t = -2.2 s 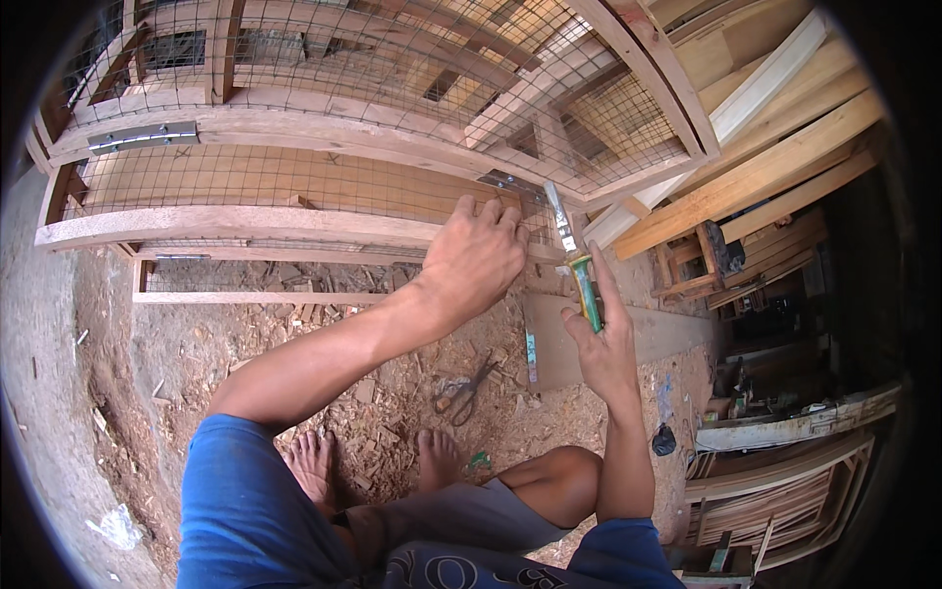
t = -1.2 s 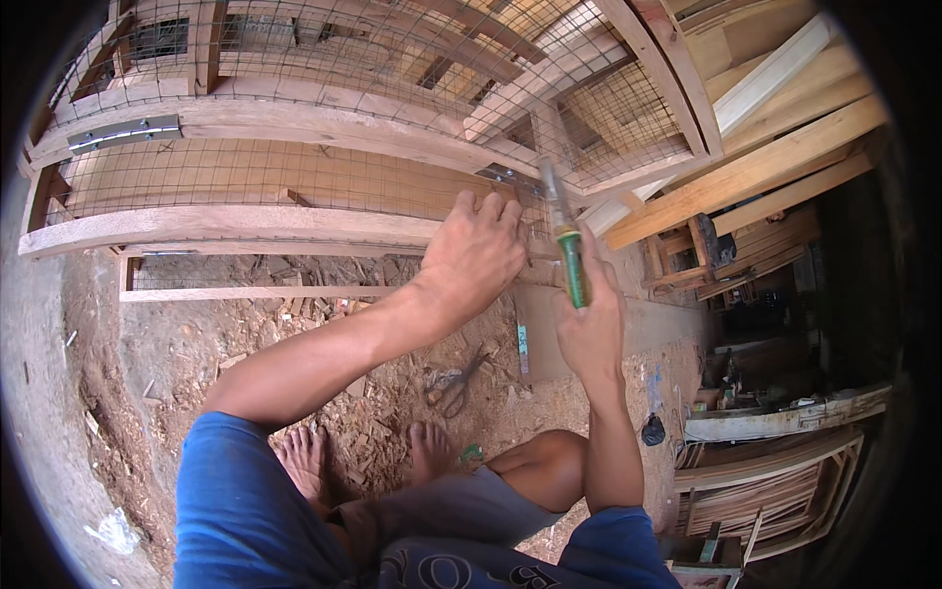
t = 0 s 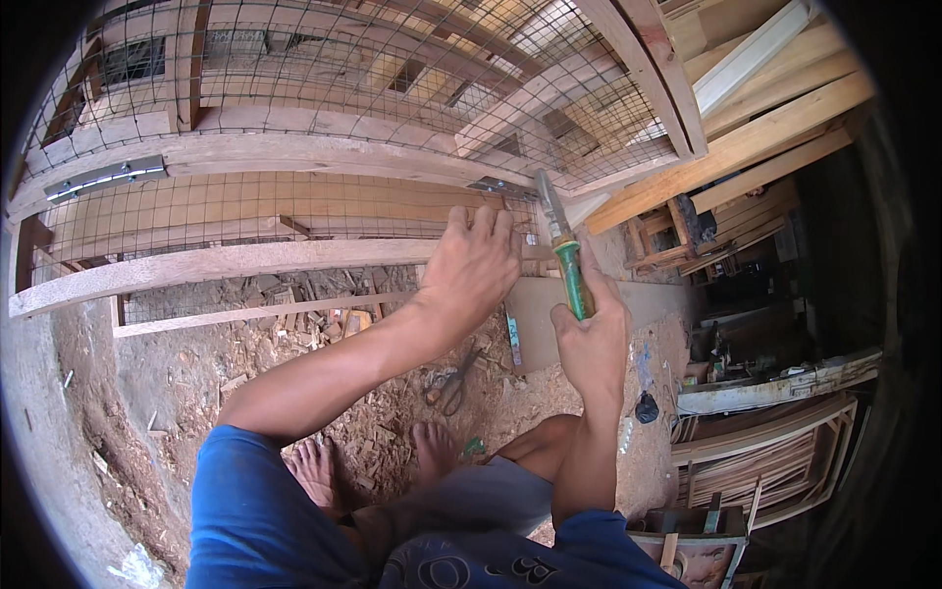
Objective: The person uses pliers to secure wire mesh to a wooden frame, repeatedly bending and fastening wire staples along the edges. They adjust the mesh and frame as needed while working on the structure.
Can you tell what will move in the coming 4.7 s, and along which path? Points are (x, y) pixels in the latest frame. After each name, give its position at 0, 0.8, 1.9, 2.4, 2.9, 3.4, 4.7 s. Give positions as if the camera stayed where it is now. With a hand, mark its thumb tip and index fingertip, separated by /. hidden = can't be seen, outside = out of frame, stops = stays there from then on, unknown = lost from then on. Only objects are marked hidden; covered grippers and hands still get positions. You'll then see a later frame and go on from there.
pliers with green and yellow handles: (564, 244) (563, 247) (538, 242) (543, 234) (541, 276) (518, 251) (571, 275)
left hand: (493, 259)/(490, 242) (495, 263)/(493, 245) (490, 264)/(488, 247) (491, 260)/(491, 243) (481, 275)/(483, 255) (442, 283)/(462, 233) (444, 275)/(459, 237)
right hand: (560, 304)/(582, 234) (563, 310)/(581, 245) (535, 303)/(561, 228) (555, 308)/(567, 229) (543, 348)/(562, 267) (505, 314)/(542, 238) (550, 334)/(588, 271)

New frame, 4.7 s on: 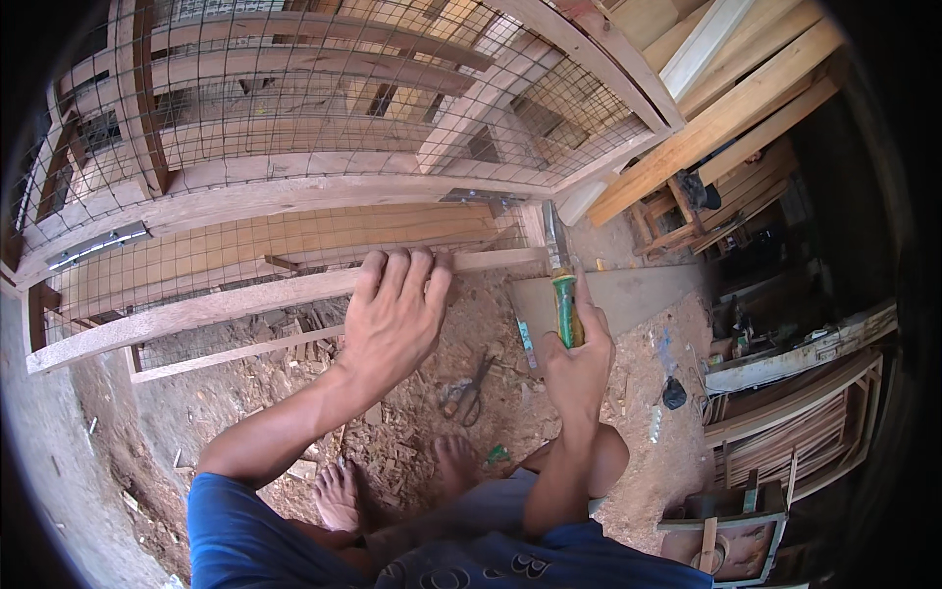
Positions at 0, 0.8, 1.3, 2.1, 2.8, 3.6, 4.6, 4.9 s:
pliers with green and yellow handles: (562, 274) (547, 243) (550, 243) (561, 245) (562, 238) (588, 259) (526, 349) (491, 353)
left hand: (432, 292)/(440, 252) (429, 289)/(439, 251) (429, 291)/(438, 254) (427, 291)/(438, 255) (427, 290)/(438, 252) (427, 287)/(436, 248) (458, 438)/(436, 405) (447, 460)/(428, 442)
right hand: (549, 336)/(578, 267) (545, 306)/(568, 235) (547, 306)/(562, 238) (554, 299)/(580, 240) (564, 297)/(576, 237) (581, 312)/(605, 251) (504, 346)/(513, 329) (481, 347)/(477, 342)

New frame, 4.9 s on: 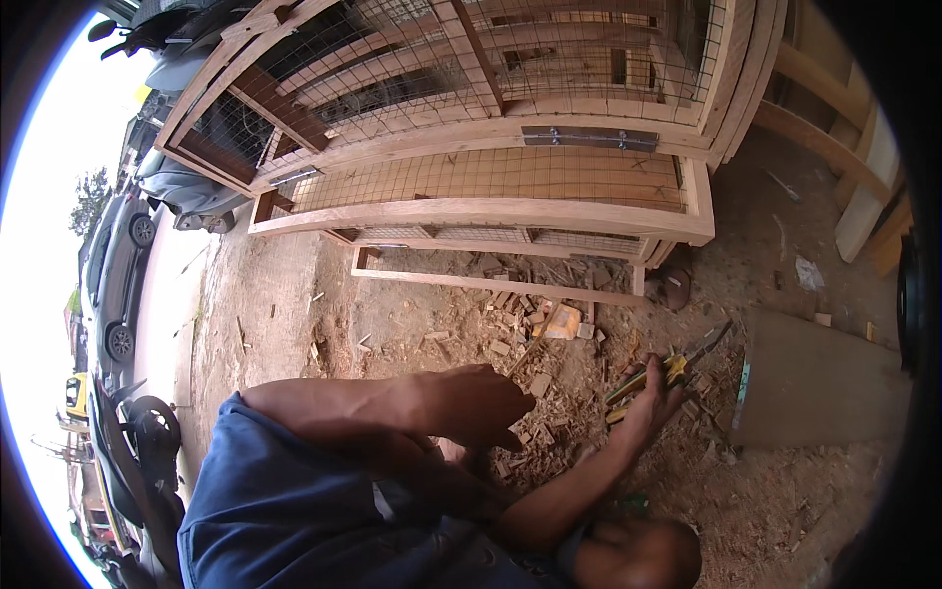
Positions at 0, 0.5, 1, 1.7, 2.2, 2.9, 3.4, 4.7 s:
pliers with green and yellow handles: (667, 373) (648, 372) (644, 330) (415, 182) (543, 339) (591, 404) stops
left hand: (511, 440)/(517, 415) (499, 478)/(507, 451) (497, 478)/(517, 447) (471, 487)/(502, 473) (473, 491)/(490, 460) (460, 237)/(452, 188) (456, 171)/(423, 115) (423, 126)/(416, 116)
right hand: (655, 359)/(658, 353) (647, 355)/(657, 334) (590, 357)/(644, 298) (407, 258)/(397, 169) (605, 449)/(612, 438) (598, 414)/(598, 406) (608, 406)/(608, 384) (607, 407)/(610, 387)

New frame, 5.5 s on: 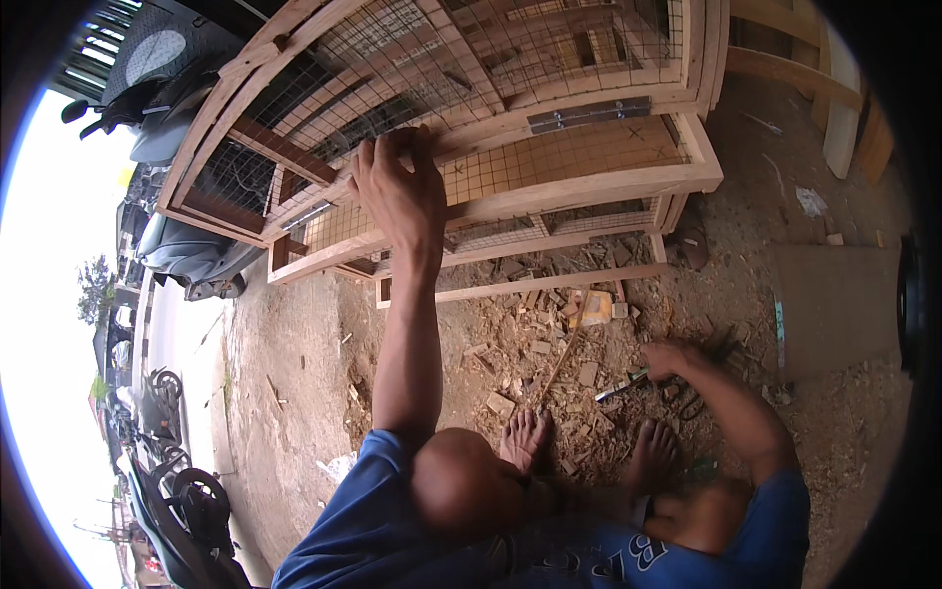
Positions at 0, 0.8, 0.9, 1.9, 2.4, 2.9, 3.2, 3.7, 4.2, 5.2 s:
black metal scissors: (692, 383) (692, 383) (692, 383) (711, 365) (592, 387) (586, 402) (585, 392) (577, 378) stops
left hand: (423, 131)/(411, 137) (569, 418)/(583, 407) (567, 415)/(579, 404) (613, 382)/(613, 365) (609, 387)/(612, 393) (590, 373)/(589, 395) (587, 370)/(594, 370) (547, 340)/(546, 324) (432, 169)/(425, 139) (438, 175)/(430, 137)
right hand: (652, 374)/(651, 360) (657, 395)/(660, 384) (663, 390)/(666, 378) (704, 374)/(710, 377) (601, 414)/(610, 406) (604, 416)/(611, 396) (597, 417)/(606, 393) (624, 388)/(628, 358) (480, 153)/(452, 136) (501, 152)/(473, 116)

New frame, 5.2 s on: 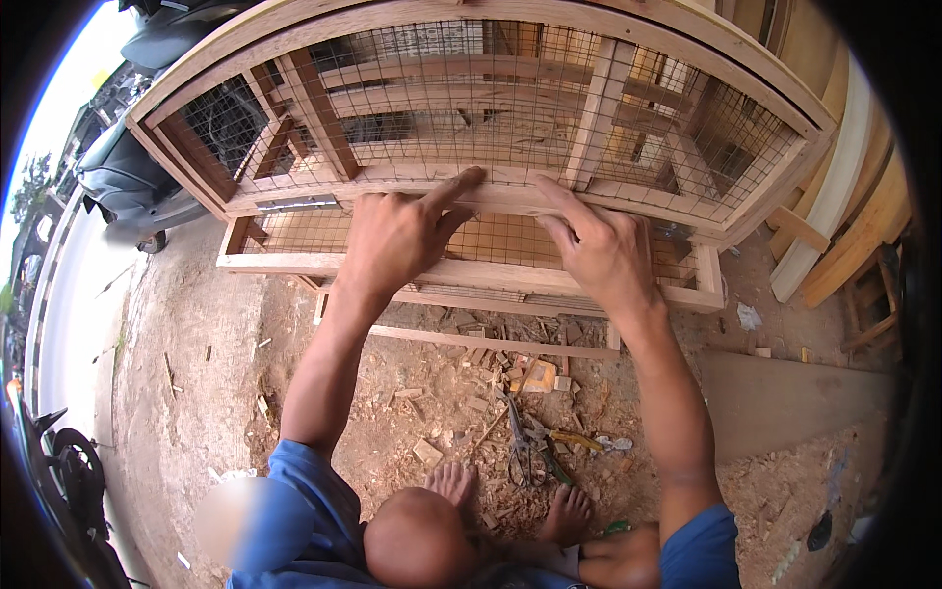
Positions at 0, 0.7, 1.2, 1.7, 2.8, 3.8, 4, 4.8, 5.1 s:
left hand: (465, 216)/(475, 173) (466, 215)/(471, 177) (461, 213)/(475, 198) (465, 207)/(461, 192) (464, 207)/(456, 192) (466, 206)/(460, 191) (468, 203)/(462, 190) (457, 205)/(457, 191) (456, 312)/(460, 313)
right hand: (544, 220)/(540, 177) (547, 220)/(536, 178) (539, 228)/(519, 185) (547, 224)/(534, 188) (545, 220)/(539, 185) (548, 222)/(542, 185) (548, 222)/(542, 185) (547, 225)/(537, 192) (550, 316)/(540, 296)

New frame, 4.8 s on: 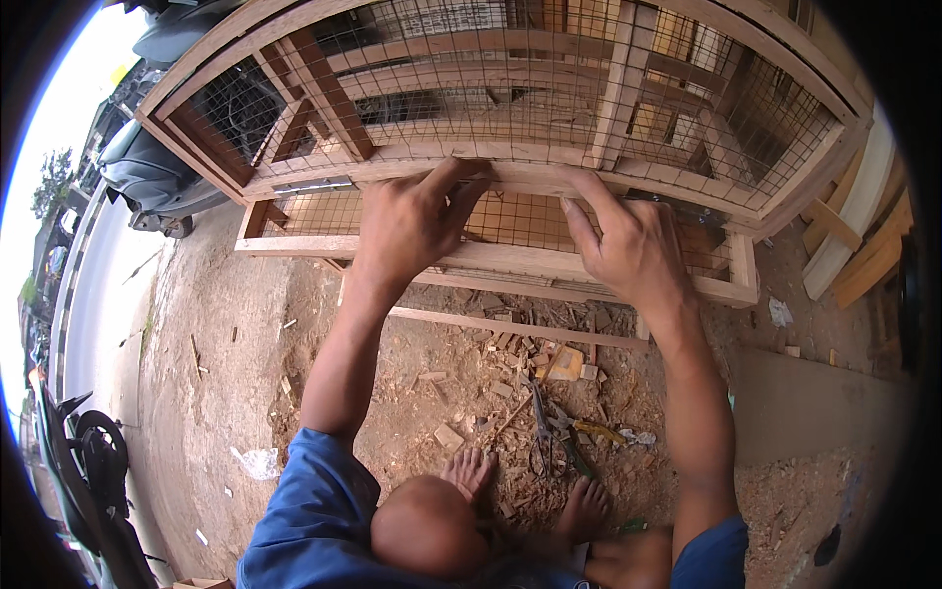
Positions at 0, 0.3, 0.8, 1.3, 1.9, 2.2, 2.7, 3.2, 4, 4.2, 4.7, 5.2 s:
left hand: (478, 185)/(477, 170) (475, 297)/(479, 298) (518, 465)/(508, 461) (545, 448)/(534, 436) (538, 438)/(541, 426) (578, 507)/(598, 495) (543, 548)/(564, 545) (517, 542)/(533, 540) (561, 530)/(574, 523) (565, 528)/(577, 520) (566, 519)/(578, 512) (569, 512)/(574, 505)
right hand: (573, 206)/(562, 171) (575, 304)/(564, 282) (570, 470)/(579, 456) (567, 457)/(572, 451) (561, 454)/(569, 446) (536, 478)/(525, 454) (542, 487)/(531, 479) (536, 483)/(527, 475) (539, 466)/(530, 465) (538, 462)/(529, 463) (536, 455)/(527, 457) (537, 459)/(529, 448)

